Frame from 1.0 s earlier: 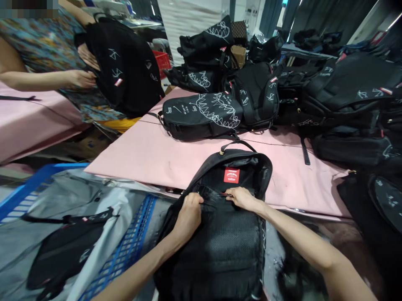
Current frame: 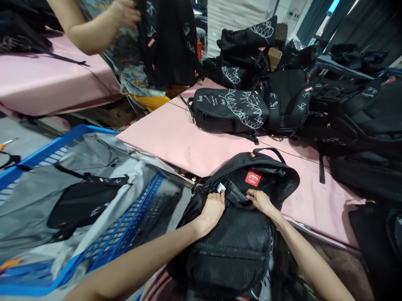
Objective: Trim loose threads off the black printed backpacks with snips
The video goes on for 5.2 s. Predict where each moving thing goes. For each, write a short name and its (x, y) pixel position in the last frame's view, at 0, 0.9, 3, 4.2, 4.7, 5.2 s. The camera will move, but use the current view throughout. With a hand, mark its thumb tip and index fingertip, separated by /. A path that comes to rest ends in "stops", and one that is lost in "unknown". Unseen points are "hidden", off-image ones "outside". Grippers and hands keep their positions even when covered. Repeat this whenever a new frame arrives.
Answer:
black backpack with white print: (234, 230) (231, 227) (240, 222) (234, 220) (234, 223) (237, 233)
small thread snips: (249, 195) hidden (291, 235) (210, 259) (291, 209) (302, 202)
left hand: (217, 202)/(223, 191) (217, 200)/(222, 190) (213, 184)/(213, 186) (203, 163)/(202, 165) unknown
right hand: (248, 196)/(247, 198) (278, 167)/(272, 162) (292, 227)/(285, 225) (209, 259)/(197, 256) (294, 210)/(285, 201) (292, 195)/(284, 191)

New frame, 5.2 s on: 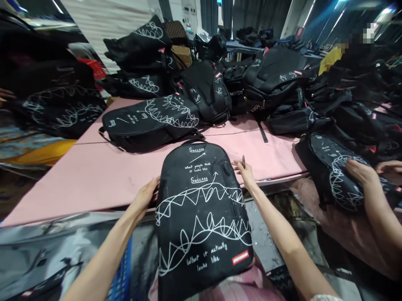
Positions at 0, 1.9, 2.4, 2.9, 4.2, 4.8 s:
black backpack with white print: (204, 219) (194, 194) (201, 161) (213, 161) (192, 200) (191, 205)
small thread snips: (244, 162) hidden (275, 161) (273, 170) (256, 217) (251, 217)
left hand: (158, 178)/(163, 177) (142, 211)/(153, 210) (136, 182)/(150, 180) (145, 172)/(165, 175) (238, 201)/(238, 188) (209, 201)/(210, 182)
right hand: (234, 162)/(230, 162) (243, 196)/(241, 196) (266, 159)/(257, 154) (263, 167)/(258, 165) (243, 221)/(241, 217) (240, 221)/(243, 215)

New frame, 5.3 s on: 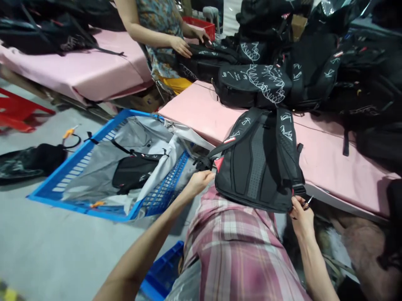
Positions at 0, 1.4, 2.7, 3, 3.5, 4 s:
black backpack with white print: (259, 161) (273, 162) (275, 161) (270, 161) (267, 161) (285, 140)
small thread snips: (307, 203) (313, 226) (281, 220) (245, 215) (331, 157) (367, 127)
left hand: (215, 176)/(214, 181) (262, 190)/(259, 191) (249, 198)/(252, 190) (240, 198)/(240, 185) (229, 140)/(229, 138) (256, 100)/(254, 102)
right hand: (292, 199)/(295, 199) (308, 217)/(307, 212) (276, 217)/(268, 213) (250, 216)/(242, 209) (319, 149)/(313, 150) (346, 122)/(340, 126)

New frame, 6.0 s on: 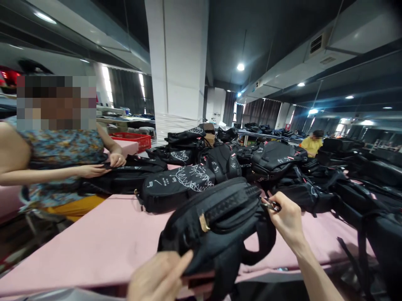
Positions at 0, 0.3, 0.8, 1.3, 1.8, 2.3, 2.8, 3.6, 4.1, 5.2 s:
black backpack with white print: (217, 227) (198, 221) (201, 216) (200, 219) (200, 215) (203, 213) stops
small thread snips: (270, 205) (249, 209) (243, 181) (214, 174) (218, 167) (222, 161) (220, 164) (208, 163) (208, 167) (205, 168)
left hand: (172, 272)/(190, 253) (215, 243)/(214, 215) (221, 224)/(219, 205) (221, 220)/(214, 201) (217, 219)/(211, 211) (194, 173)/(193, 169) (206, 173)/(201, 177) (206, 172)/(203, 173) (201, 173)/(202, 175) (205, 174)/(203, 173)
right hand: (266, 199)/(270, 207) (244, 205)/(245, 214) (232, 179)/(228, 182) (206, 180)/(203, 181) (208, 163)/(218, 170) (211, 164)/(223, 170) (217, 170)/(215, 157) (212, 166)/(210, 163) (211, 169)/(207, 172) (211, 169)/(206, 172)

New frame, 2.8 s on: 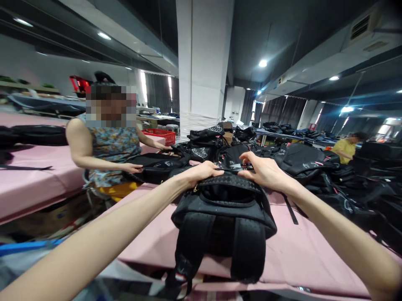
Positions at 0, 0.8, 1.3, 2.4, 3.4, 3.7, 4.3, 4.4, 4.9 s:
black backpack with white print: (223, 216) (223, 215) (224, 216) (223, 214) (230, 217) (232, 221) (228, 218) (226, 219) (231, 211)
small thread snips: (244, 166) (231, 165) (231, 169) (228, 169) (244, 166) (254, 165) (276, 162) (281, 188) (274, 203)
left hand: (229, 175)/(224, 178) (229, 173)/(225, 175) (224, 174)/(224, 176) (228, 176)/(226, 174) (224, 217)/(225, 208) (232, 212)/(231, 198) (233, 200)/(224, 198) (235, 191)/(225, 194) (194, 198)/(193, 214)
right hand: (240, 172)/(239, 159) (235, 168)/(233, 165) (235, 171)/(230, 173) (234, 171)/(228, 173) (236, 171)/(236, 172) (230, 185)/(243, 192) (259, 164)/(259, 169) (267, 187)/(268, 202) (261, 205)/(258, 203)

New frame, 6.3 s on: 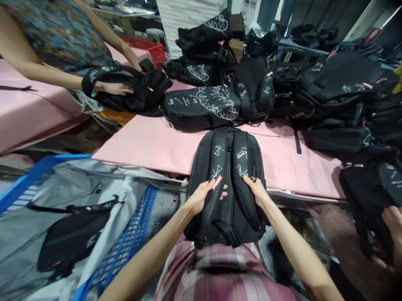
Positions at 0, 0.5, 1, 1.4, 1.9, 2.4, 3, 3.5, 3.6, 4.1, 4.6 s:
black backpack with white print: (227, 186) (226, 186) (224, 185) (223, 185) (223, 185) (223, 185) (219, 188) (217, 186) (216, 186) stops
small thread snips: (253, 179) (232, 178) (227, 174) (228, 175) (227, 174) (227, 174) (213, 160) (207, 159) (208, 160) (208, 161) (201, 164)
left hand: (218, 179)/(223, 183) (219, 183)/(220, 181) (218, 183)/(221, 180) (217, 184)/(220, 181) (218, 184)/(220, 181) (218, 184)/(221, 181) (193, 178)/(196, 177) (190, 177)/(195, 177) (190, 178)/(195, 178) (191, 178)/(195, 180) (195, 179)/(198, 183)
right hand: (244, 176)/(240, 177) (233, 178)/(232, 175) (231, 176)/(230, 174) (231, 177)/(231, 174) (232, 176)/(231, 174) (230, 175)/(229, 173) (216, 160)/(212, 158) (211, 158)/(207, 157) (210, 158)/(207, 158) (210, 159)/(207, 158) (201, 165)/(198, 164)

